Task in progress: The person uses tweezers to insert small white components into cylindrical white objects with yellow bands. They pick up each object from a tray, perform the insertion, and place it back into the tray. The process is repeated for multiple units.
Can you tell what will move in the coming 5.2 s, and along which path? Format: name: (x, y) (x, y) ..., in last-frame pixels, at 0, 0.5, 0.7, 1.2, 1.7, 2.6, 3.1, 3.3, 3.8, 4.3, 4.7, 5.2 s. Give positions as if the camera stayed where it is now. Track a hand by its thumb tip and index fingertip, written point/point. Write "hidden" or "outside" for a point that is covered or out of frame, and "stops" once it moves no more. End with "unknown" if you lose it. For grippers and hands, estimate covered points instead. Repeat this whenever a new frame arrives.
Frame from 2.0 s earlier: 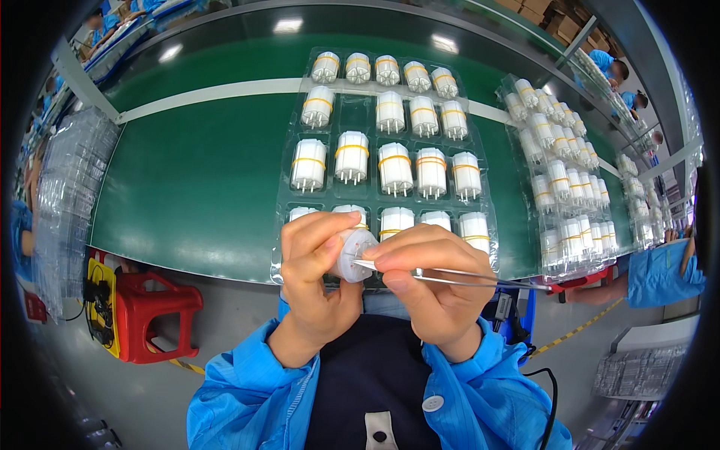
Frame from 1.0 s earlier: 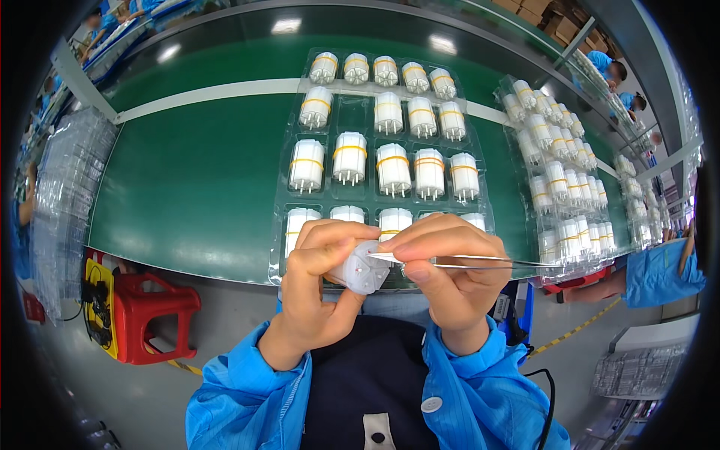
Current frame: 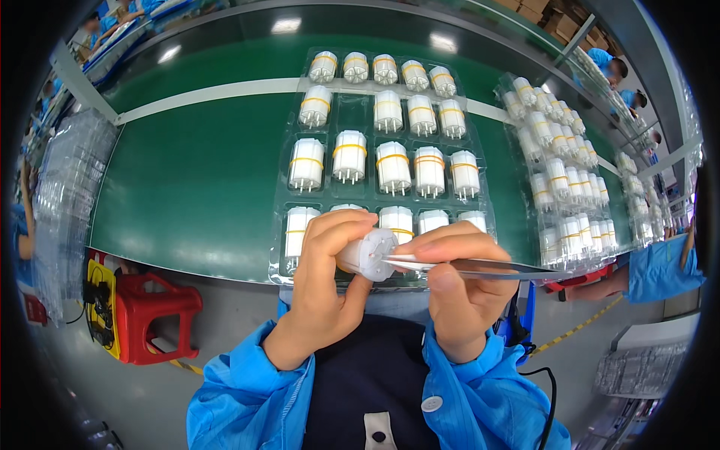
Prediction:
metal tweezers with white tips: (472, 269) (462, 263) (459, 262) (458, 260) (459, 271) (465, 258) (455, 282) (460, 264) (466, 258) (463, 259) (457, 264) (461, 265)
left hand: (372, 270)/(370, 221) (351, 265)/(362, 215) (349, 263)/(360, 213) (350, 260)/(367, 209) (362, 271)/(371, 212) (363, 275)/(370, 221) (364, 263)/(368, 217) (378, 275)/(365, 222) (369, 265)/(369, 221) (366, 271)/(373, 219) (363, 270)/(376, 220) (371, 286)/(374, 224)
right hand: (415, 269)/(417, 247) (407, 261)/(404, 244) (401, 263)/(399, 247) (395, 261)/(396, 246) (398, 273)/(399, 249) (400, 259)/(402, 243) (394, 284)/(395, 262) (404, 269)/(401, 246) (413, 258)/(409, 245) (407, 260)/(405, 246) (396, 265)/(396, 247) (403, 264)/(404, 246)

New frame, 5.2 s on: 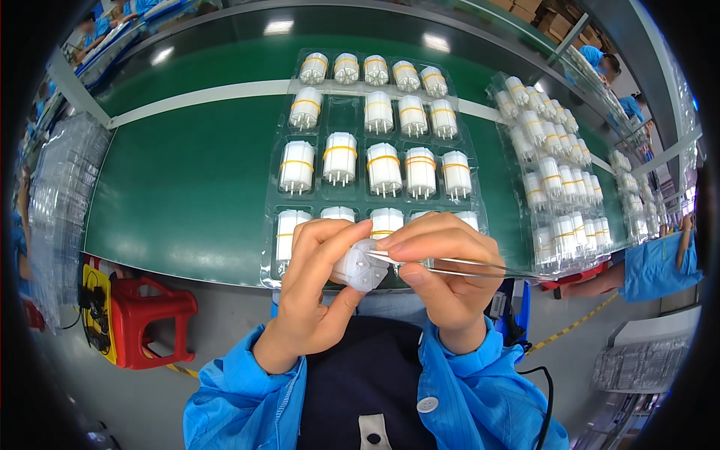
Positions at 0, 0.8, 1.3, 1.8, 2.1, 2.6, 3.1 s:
metal tweezers with white tips: (452, 267) (504, 241) (549, 218) (538, 220) (538, 219) (552, 233) (482, 275)
white cylinder with yellow band: (360, 264) (363, 274) (316, 154) (336, 98) (338, 101) (344, 109) (344, 109)
white cylinder with yellow band: (378, 111) (378, 111) (378, 111) (378, 111) (382, 114) (401, 188) (378, 261)
left hand: (363, 288)/(365, 226) (364, 287)/(366, 233) (348, 168)/(339, 120) (360, 96)/(333, 80) (373, 108)/(363, 85) (390, 219)/(406, 151) (371, 278)/(388, 221)
right hand: (393, 266)/(394, 248) (459, 249)/(455, 228) (536, 200)/(531, 190) (520, 203)/(517, 194) (518, 202)/(514, 194) (538, 217)/(531, 201) (423, 282)/(425, 258)

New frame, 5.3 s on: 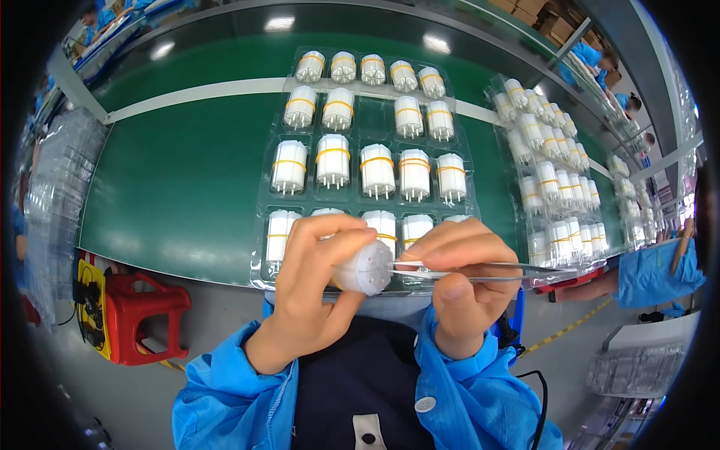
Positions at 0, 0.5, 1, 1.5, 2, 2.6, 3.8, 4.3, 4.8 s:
metal tweezers with white tips: (478, 271) (455, 263) (450, 261) (451, 266) (460, 263) (457, 261) (450, 278) (450, 264) (444, 274)
white cylinder with yellow band: (363, 267) (350, 260) (351, 261) (357, 264) (351, 264) (352, 263) (348, 253) stops
left hand: (356, 277)/(369, 229) (347, 260)/(348, 230) (351, 254)/(347, 229) (346, 261)/(362, 225) (348, 268)/(353, 230) (348, 273)/(353, 231) (367, 273)/(334, 222) (351, 271)/(354, 226) (349, 270)/(353, 226)
right hand: (427, 281)/(431, 262) (397, 264)/(395, 246) (399, 263)/(395, 249) (395, 266)/(394, 252) (397, 264)/(398, 245) (393, 261)/(395, 245) (395, 277)/(394, 253) (395, 267)/(394, 248) (378, 269)/(380, 254)

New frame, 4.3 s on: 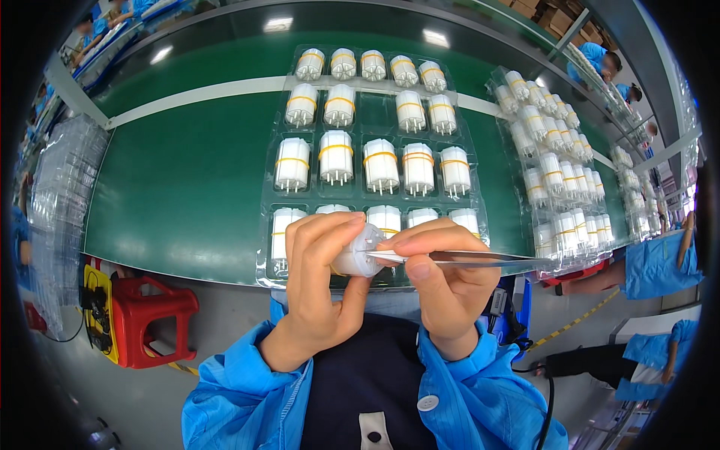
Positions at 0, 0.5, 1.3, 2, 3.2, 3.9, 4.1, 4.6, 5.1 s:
metal tweezers with white tips: (457, 259) (450, 269) (461, 259) (474, 257) (460, 260) (444, 269) (472, 253) (459, 257) (469, 251)
left hand: (357, 268)/(359, 223) (355, 267)/(359, 223) (376, 285)/(369, 230) (362, 269)/(355, 231) (365, 269)/(365, 224) (361, 273)/(366, 224) (370, 281)/(368, 224) (372, 281)/(369, 222) (367, 276)/(373, 224)
right hand: (402, 262)/(400, 244) (385, 266)/(386, 250) (399, 265)/(400, 249) (406, 269)/(408, 247) (400, 260)/(402, 243) (393, 266)/(390, 249) (415, 255)/(413, 237) (403, 256)/(404, 237) (400, 247)/(398, 236)

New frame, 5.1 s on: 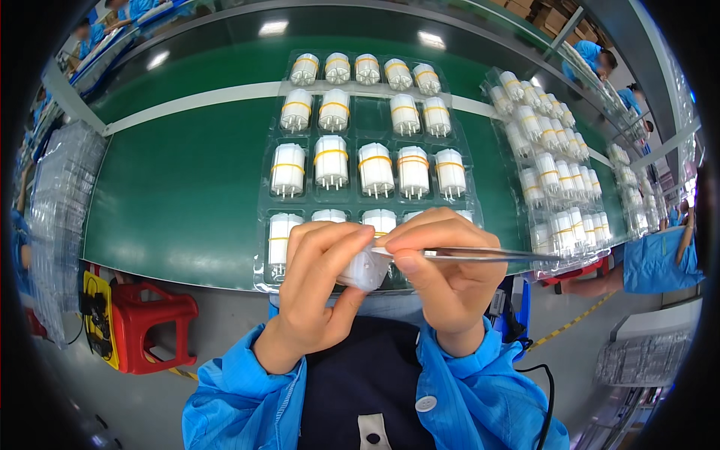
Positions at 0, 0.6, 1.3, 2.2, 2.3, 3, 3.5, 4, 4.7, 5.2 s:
metal tweezers with white tips: (464, 254) (465, 256) (463, 248) (456, 246) (455, 247) (454, 252) (531, 217) (541, 215) (534, 221) (534, 221)
white cylinder with yellow band: (362, 264) (350, 260) (351, 259) (340, 255) (339, 255) (340, 257) (342, 265) (362, 127) (370, 107) (371, 112)
left hand: (363, 279)/(368, 228) (366, 287)/(355, 222) (363, 283)/(356, 223) (351, 276)/(338, 221) (352, 277)/(340, 223) (350, 276)/(343, 224) (362, 291)/(345, 227) (376, 135)/(366, 116) (382, 106)/(365, 85) (372, 202)/(401, 143)
right hand: (395, 251)/(393, 240) (399, 258)/(396, 239) (398, 250)/(396, 235) (405, 248)/(399, 226) (396, 250)/(391, 228) (387, 248)/(387, 235) (519, 207)/(503, 185) (524, 196)/(522, 188) (510, 203)/(510, 194) (510, 203)/(510, 194)

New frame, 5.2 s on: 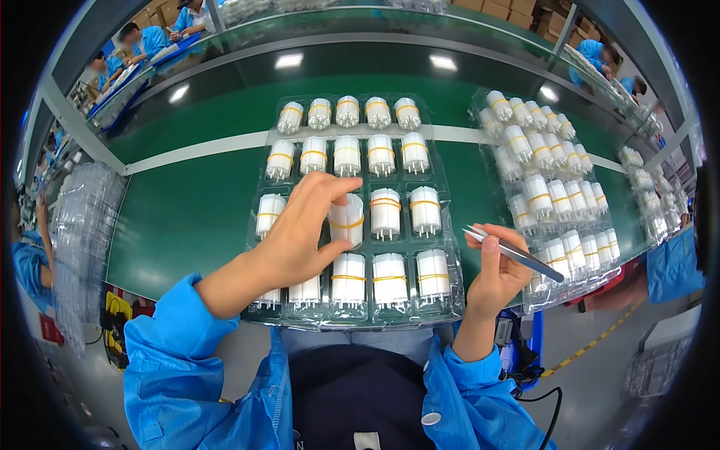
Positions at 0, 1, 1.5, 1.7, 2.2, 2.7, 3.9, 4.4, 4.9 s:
metal tweezers with white tips: (514, 253) (511, 252) (414, 325) (400, 321) (384, 317) (380, 317) (377, 312) (374, 317) (379, 313)
white cylinder with yellow band: (381, 154) (385, 153) (322, 296) (320, 301) (315, 299) (316, 298) (318, 307) (318, 305) (302, 297)
left hand: (345, 244)/(359, 189) (387, 182)/(386, 118) (336, 317)/(322, 263) (329, 313)/(314, 268) (324, 305)/(311, 269) (322, 307)/(313, 266) (329, 322)/(324, 274) (326, 317)/(321, 274) (323, 295)/(288, 274)
right hand: (486, 236)/(487, 227) (485, 236)/(490, 219) (366, 331)/(365, 305) (343, 322)/(343, 299) (334, 313)/(331, 295) (333, 316)/(329, 301) (332, 310)/(325, 297) (327, 309)/(319, 299) (325, 310)/(328, 289)

